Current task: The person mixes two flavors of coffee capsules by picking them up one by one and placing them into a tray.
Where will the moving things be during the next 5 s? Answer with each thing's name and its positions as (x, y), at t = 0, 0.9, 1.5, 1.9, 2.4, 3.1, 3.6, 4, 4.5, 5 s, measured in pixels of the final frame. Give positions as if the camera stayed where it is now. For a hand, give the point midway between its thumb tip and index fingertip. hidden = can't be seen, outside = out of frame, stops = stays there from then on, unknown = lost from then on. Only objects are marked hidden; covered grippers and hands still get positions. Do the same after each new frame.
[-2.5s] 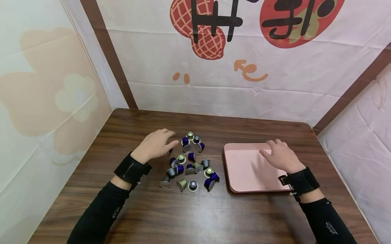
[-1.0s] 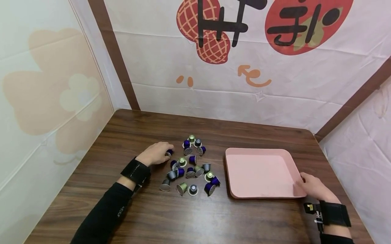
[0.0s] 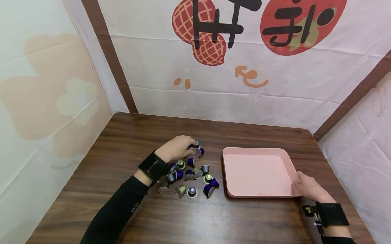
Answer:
purple coffee capsule: (192, 150) (234, 161) (228, 164) stops
purple coffee capsule: (173, 167) (173, 167) (173, 167) (173, 167) (173, 167) (173, 165) (173, 163) (173, 159) (198, 156) (231, 164)
left hand: (187, 149) (226, 161) (208, 152) (181, 154) (165, 161) (167, 165) (166, 163) (168, 158) (190, 156) (223, 166)

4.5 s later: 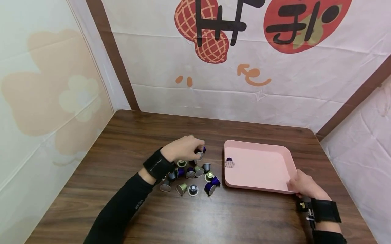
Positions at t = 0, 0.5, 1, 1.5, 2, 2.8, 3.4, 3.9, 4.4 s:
purple coffee capsule: (199, 155) (233, 163) (235, 174) (230, 173) stops
dark gray coffee capsule: (166, 186) (166, 186) (166, 186) (166, 186) (166, 186) (164, 186) (164, 189) (171, 174) (199, 157)
left hand: (191, 154) (224, 164) (230, 167) (189, 157) (163, 169) (156, 188) (157, 189) (165, 173) (193, 158)

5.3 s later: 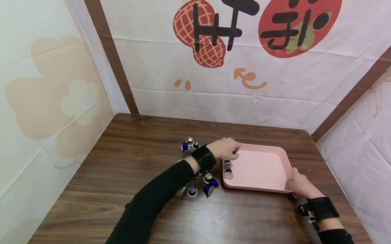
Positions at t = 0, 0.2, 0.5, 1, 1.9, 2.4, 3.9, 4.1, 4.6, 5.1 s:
dark gray coffee capsule: (235, 152) (238, 154) (236, 162) (243, 151) stops
blue-gray coffee capsule: (172, 176) (172, 176) (172, 176) (172, 176) (172, 176) (171, 174) (210, 151) (217, 150) (232, 149) (231, 158)
left hand: (229, 155) (230, 156) (232, 155) (192, 156) (166, 179) (165, 176) (207, 150) (214, 150) (227, 150) (227, 149)

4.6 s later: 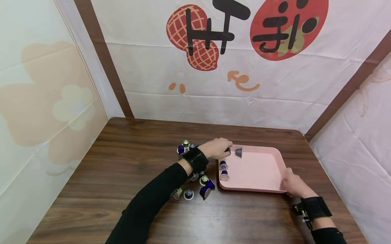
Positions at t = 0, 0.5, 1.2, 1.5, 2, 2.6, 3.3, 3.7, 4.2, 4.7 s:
blue-gray coffee capsule: (227, 150) (227, 160) stops
green coffee capsule: (177, 167) (177, 167) (177, 167) (177, 167) (177, 168) (175, 167) (168, 164) (170, 160) (201, 157) (229, 162)
left hand: (223, 151) (223, 151) (189, 154) (176, 162) (171, 167) (170, 167) (161, 167) (165, 162) (194, 159) (221, 165)

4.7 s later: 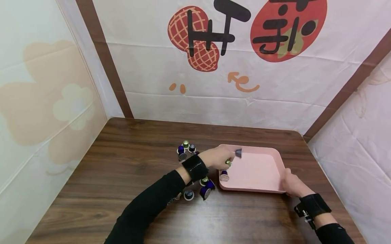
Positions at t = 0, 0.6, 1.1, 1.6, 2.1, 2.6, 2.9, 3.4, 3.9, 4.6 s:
green coffee capsule: (229, 162) (234, 167) (232, 171) stops
purple coffee capsule: (175, 176) (175, 176) (175, 176) (175, 176) (175, 176) (175, 178) (176, 179) (175, 180) (176, 171) (205, 159)
left hand: (221, 165) (227, 168) (208, 161) (176, 170) (166, 175) (168, 179) (169, 180) (169, 180) (170, 173) (199, 162)

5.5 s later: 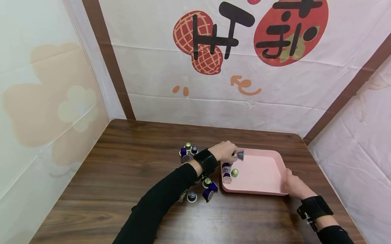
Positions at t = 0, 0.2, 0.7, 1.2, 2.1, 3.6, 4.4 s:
purple coffee capsule: (234, 157) (236, 156) (258, 158) stops
purple coffee capsule: (183, 151) (183, 151) (183, 151) (183, 151) (184, 151) (190, 145) (232, 158)
left hand: (229, 157) (228, 157) (218, 149) (187, 147) (178, 151) (186, 147) (226, 161)

